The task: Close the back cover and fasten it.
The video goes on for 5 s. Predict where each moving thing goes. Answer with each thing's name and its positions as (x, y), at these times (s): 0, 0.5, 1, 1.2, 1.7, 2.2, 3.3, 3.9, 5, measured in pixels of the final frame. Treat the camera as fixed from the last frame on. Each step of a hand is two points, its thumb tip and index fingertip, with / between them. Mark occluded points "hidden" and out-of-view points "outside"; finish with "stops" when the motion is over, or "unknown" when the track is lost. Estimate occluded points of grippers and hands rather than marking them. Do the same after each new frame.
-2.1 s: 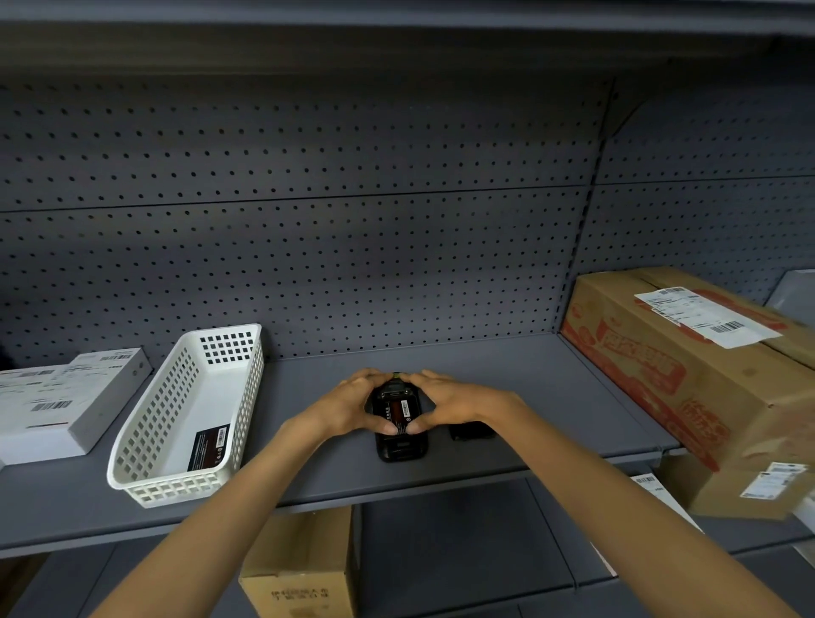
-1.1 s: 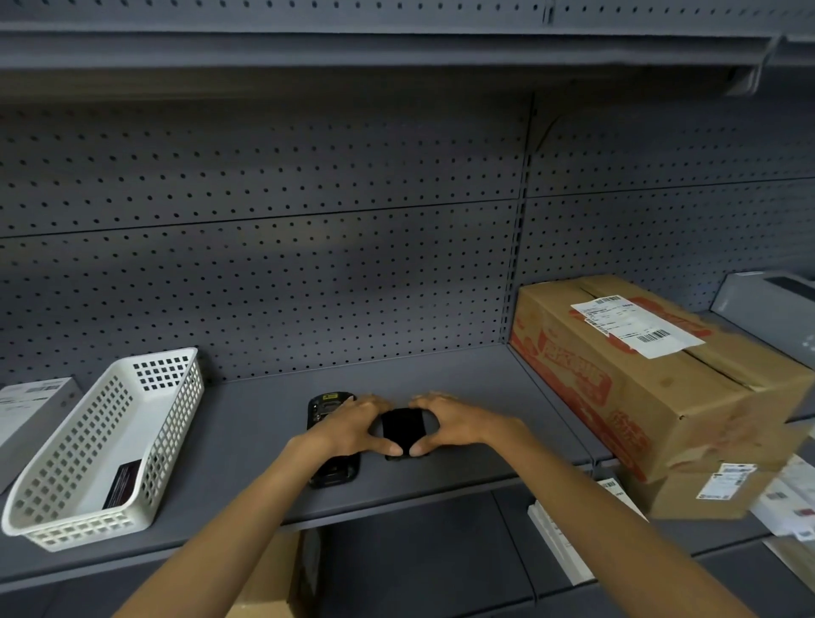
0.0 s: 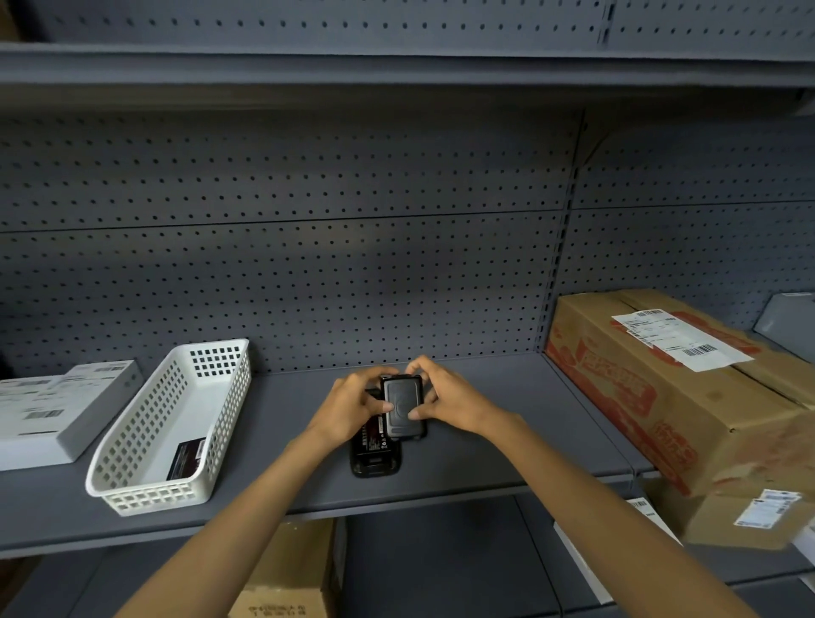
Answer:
black back cover: (404, 406) (366, 411) (365, 422) (364, 424) (367, 424) (371, 425) (372, 429) stops
left hand: (390, 405)/(398, 373) (354, 413)/(353, 384) (354, 424)/(348, 399) (352, 425)/(346, 401) (355, 431)/(354, 401) (361, 429)/(358, 400) (362, 432)/(358, 400) (363, 440)/(359, 398) (365, 420)/(369, 392)
right hand: (413, 414)/(409, 380) (378, 419)/(375, 382) (376, 429)/(372, 392) (374, 429)/(371, 394) (375, 431)/(375, 398) (381, 432)/(374, 381) (385, 434)/(381, 400) (381, 437)/(379, 405) (380, 422)/(371, 407)

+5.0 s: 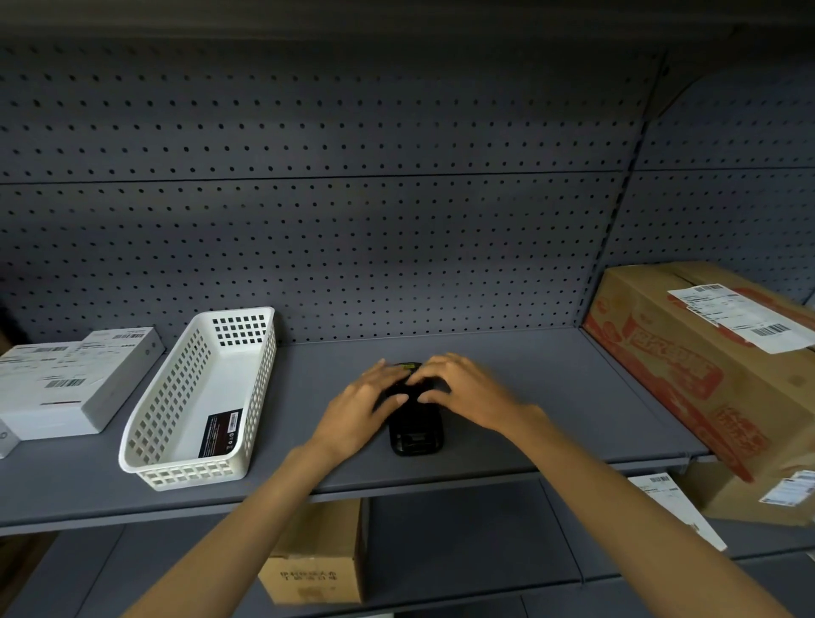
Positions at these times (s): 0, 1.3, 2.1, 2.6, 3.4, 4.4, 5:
left hand: (405, 397)/(407, 367) (405, 396)/(398, 354) (400, 397)/(395, 358) (401, 396)/(396, 359) (401, 397)/(396, 359) (421, 398)/(416, 363) (421, 398)/(416, 363)
right hand: (420, 398)/(409, 382) (411, 389)/(398, 366) (406, 390)/(394, 379) (406, 391)/(394, 379) (405, 387)/(391, 381) (436, 386)/(424, 379) (430, 374)/(427, 379)

